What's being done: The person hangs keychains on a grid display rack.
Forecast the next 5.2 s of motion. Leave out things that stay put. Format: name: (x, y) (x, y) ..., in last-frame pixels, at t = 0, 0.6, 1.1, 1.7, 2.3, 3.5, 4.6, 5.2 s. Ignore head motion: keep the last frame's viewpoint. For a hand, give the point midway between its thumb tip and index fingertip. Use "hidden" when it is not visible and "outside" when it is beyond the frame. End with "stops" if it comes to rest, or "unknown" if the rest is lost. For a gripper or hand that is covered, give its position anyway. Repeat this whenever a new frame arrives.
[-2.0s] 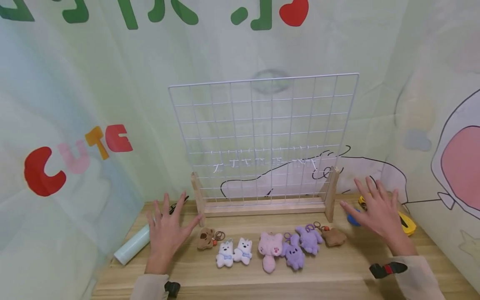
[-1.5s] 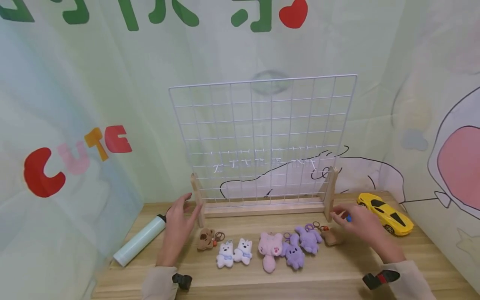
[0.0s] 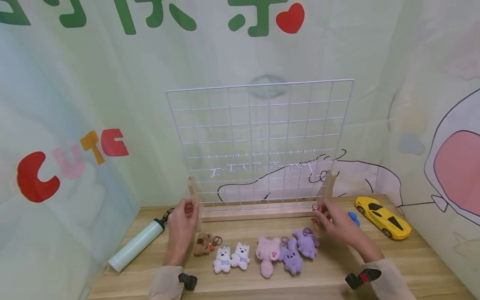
brown plush keychain: (323, 228) (317, 211) (309, 198) (306, 189) (305, 186) stops
purple plush keychain: (306, 243) (306, 243) (306, 243) (306, 243) (306, 243) (306, 243) (308, 244) (303, 232)
right hand: (305, 211) (305, 196) (303, 181) (300, 175) (300, 172) (298, 226) (301, 226) (298, 212)

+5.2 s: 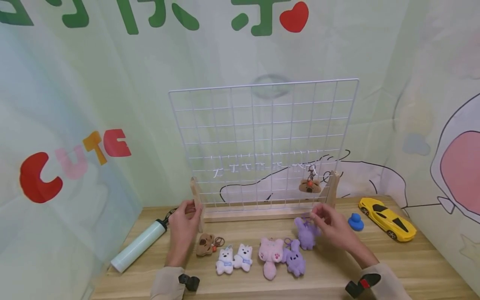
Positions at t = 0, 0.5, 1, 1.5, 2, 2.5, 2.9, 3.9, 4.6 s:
purple plush keychain: (307, 233) (304, 223) (305, 205) (300, 190) (300, 190) (297, 185) stops
right hand: (301, 213) (302, 201) (301, 184) (298, 171) (297, 171) (299, 184) (286, 214) (284, 240) (278, 237)

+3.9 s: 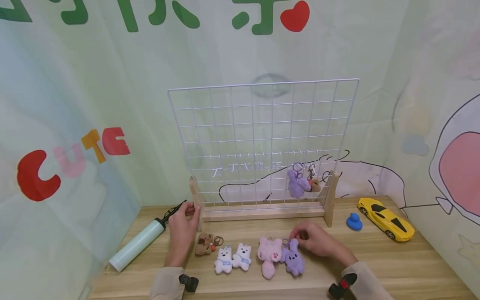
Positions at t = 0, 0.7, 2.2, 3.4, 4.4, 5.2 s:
purple plush keychain: (293, 260) (295, 260) (299, 255) (271, 200) (266, 181) (273, 185)
right hand: (283, 239) (277, 236) (283, 231) (274, 181) (269, 168) (275, 176)

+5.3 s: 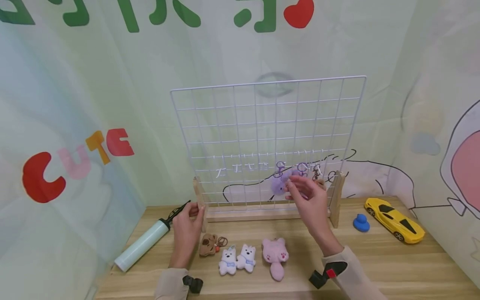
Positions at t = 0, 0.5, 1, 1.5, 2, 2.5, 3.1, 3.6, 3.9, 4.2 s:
pink plush keychain: (275, 254) (275, 254) (275, 254) (275, 254) (274, 250) (274, 244) (278, 235) (281, 229) (279, 218) (276, 209)
right hand: (278, 182) (266, 212) (266, 233) (268, 239) (270, 232) (269, 224) (267, 213) (267, 208) (268, 199) (267, 191)

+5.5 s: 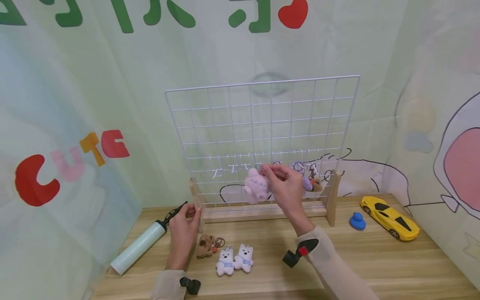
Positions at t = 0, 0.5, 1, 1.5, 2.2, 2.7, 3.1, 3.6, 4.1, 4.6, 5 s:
white bear plush keychain: (244, 258) (244, 258) (244, 258) (244, 258) (244, 258) (244, 258) (244, 258) (244, 259) (244, 267) (240, 276) (239, 276)
right hand: (253, 168) (253, 168) (254, 170) (255, 177) (254, 194) (239, 230) (238, 243) (239, 248) (239, 252) (239, 259) (237, 263)

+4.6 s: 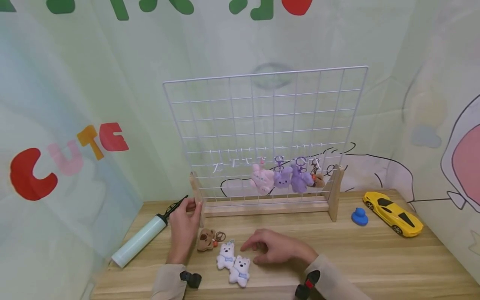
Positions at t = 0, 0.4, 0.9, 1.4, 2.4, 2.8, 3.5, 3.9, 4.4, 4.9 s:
white bear plush keychain: (240, 271) (240, 271) (241, 270) (247, 252) (260, 246) (257, 245) (255, 234) (259, 231) (257, 219) (258, 206)
right hand: (239, 254) (237, 258) (240, 254) (243, 237) (244, 228) (245, 228) (246, 222) (247, 216) (246, 203) (242, 185)

